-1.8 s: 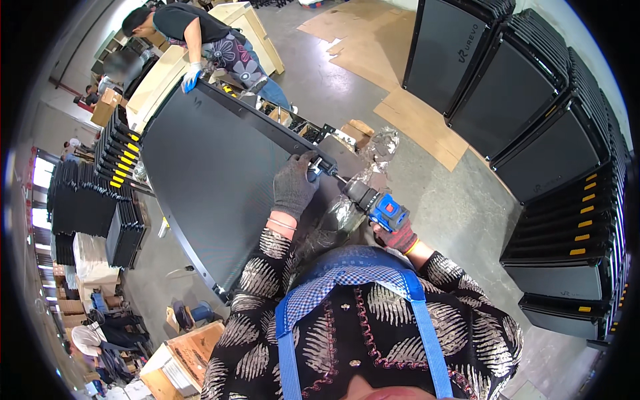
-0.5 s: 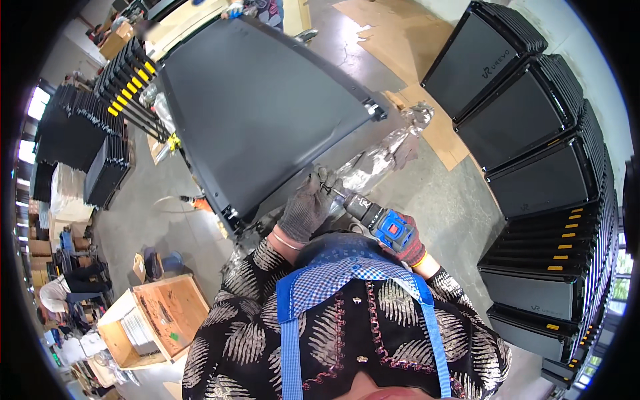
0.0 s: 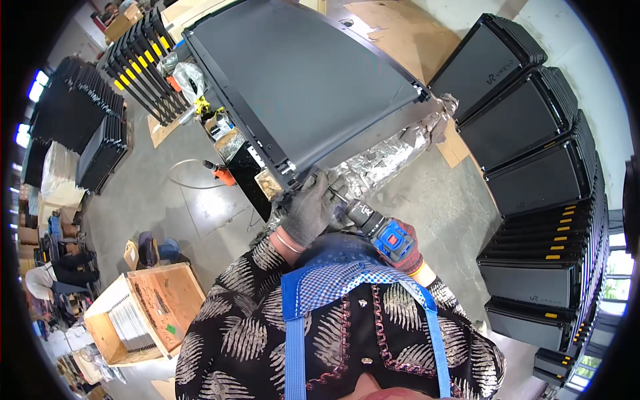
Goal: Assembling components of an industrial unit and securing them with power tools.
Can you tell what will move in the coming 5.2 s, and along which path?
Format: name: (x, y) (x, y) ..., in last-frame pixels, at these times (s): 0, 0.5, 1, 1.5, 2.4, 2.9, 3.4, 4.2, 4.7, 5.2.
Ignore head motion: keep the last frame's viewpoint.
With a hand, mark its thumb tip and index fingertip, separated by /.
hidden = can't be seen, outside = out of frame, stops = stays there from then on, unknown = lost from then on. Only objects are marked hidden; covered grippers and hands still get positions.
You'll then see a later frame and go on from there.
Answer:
blue cordless drill: (380, 229) (349, 241) (343, 234) (344, 234) (336, 236) (333, 229) (439, 155) (439, 141) stops
left hand: (323, 175)/(332, 171) (307, 186)/(316, 185) (288, 177)/(304, 157) (275, 168)/(311, 170) (275, 174)/(311, 169) (282, 196)/(323, 165) (318, 189)/(304, 154) (293, 177)/(286, 160) stops
right hand: (375, 245)/(374, 225) (343, 257)/(345, 237) (341, 251)/(344, 230) (337, 252)/(336, 235) (327, 240)/(327, 218) (341, 231)/(344, 208) (423, 168)/(427, 155) (433, 152)/(427, 140) stops

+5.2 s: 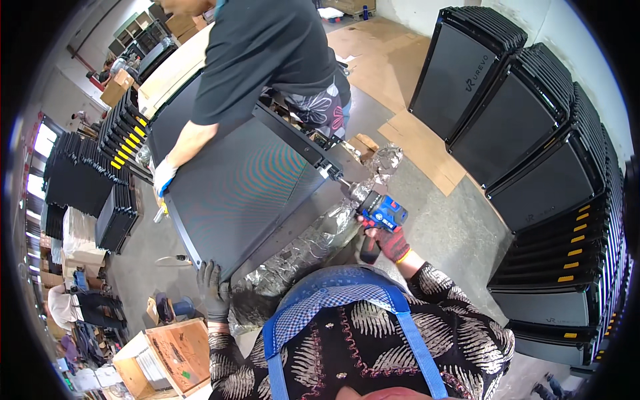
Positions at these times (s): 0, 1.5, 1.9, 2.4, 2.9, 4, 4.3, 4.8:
blue cordless drill: (378, 211) (192, 318) (210, 285) (203, 280) stops
black metal frame with yellow pads: hidden (134, 161) (134, 161) (134, 161) (134, 161) (129, 146) (127, 160) (131, 189)
left hand: (226, 280)/(217, 265) (250, 374)/(250, 370) (222, 368)/(225, 367) (183, 334)/(188, 335) (163, 299)/(165, 296) (120, 235)/(120, 230) (110, 202)/(112, 203) (95, 172)/(93, 171)
right hand: (368, 228)/(368, 215) (215, 321)/(213, 302) (223, 276)/(227, 277) (240, 243)/(249, 240) (128, 220)/(129, 219) (103, 145)/(106, 138) (99, 158)/(103, 149) (123, 185)/(128, 185)

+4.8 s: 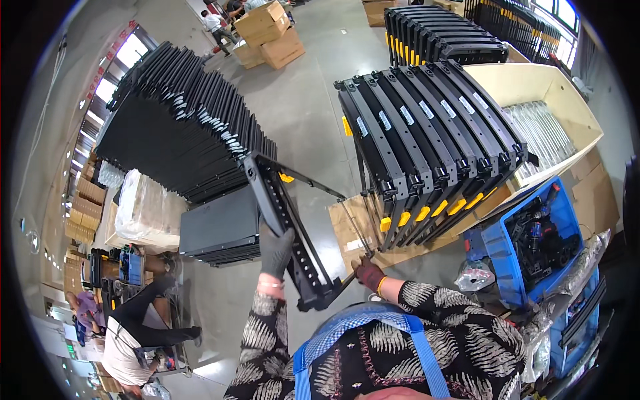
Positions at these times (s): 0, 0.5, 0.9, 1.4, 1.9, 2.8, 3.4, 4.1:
black metal frame with yellow pads: (310, 228) (297, 272) (276, 293) (215, 293) (454, 269) (588, 321) (565, 333) (559, 332)
left hand: (291, 230)/(276, 214) (277, 315)/(257, 303) (270, 370)/(247, 362) outside (304, 396)/(285, 375) (605, 238)/(594, 223) (582, 226)/(575, 217) (587, 267)/(592, 248)
right hand: (349, 265)/(353, 263) (343, 293)/(340, 303) (332, 303)/(328, 311) (335, 332)/(325, 343) (551, 357)/(540, 363) unknown

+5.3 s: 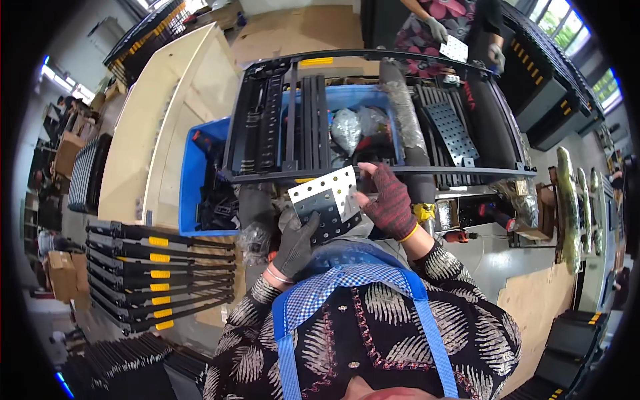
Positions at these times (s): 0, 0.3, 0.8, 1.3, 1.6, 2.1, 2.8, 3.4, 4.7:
white sheet of black perforated pads: (326, 203) (311, 214) (274, 221) (259, 236) (259, 237) (280, 231) (405, 212) (421, 215) (445, 192)
left hand: (323, 222)/(324, 208) (304, 225)/(306, 214) (284, 246)/(268, 224) (271, 263)/(252, 243) (266, 261)/(251, 244) (278, 245)/(276, 231) (407, 229)/(398, 206) (433, 246)/(428, 217) (440, 200)/(436, 192)
right hand: (357, 194)/(356, 174) (322, 204)/(319, 195) (301, 171)/(305, 166) (298, 160)/(300, 159) (299, 158)/(304, 158) (290, 210)/(287, 201) (433, 184)/(438, 177) (462, 160)/(461, 158) (467, 200)/(474, 193)

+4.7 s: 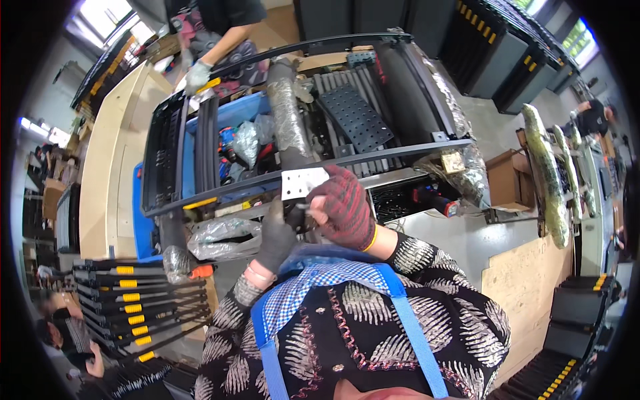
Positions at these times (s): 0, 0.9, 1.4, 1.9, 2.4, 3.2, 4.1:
white sheet of black perforated pads: (304, 195) (299, 211) (305, 207) (352, 210) (392, 175) hidden hidden
left hand: (297, 207)/(298, 197) (285, 237)/(290, 218) (304, 240)/(297, 212) (334, 209)/(336, 202) (304, 220)/(308, 214) (261, 383)/(256, 376) outside
right hand: (318, 203)/(319, 193) (438, 132)/(438, 130) (435, 131)/(438, 126) (371, 205)/(356, 199) (396, 178)/(392, 179) (353, 198)/(356, 187) (197, 349)/(196, 347)

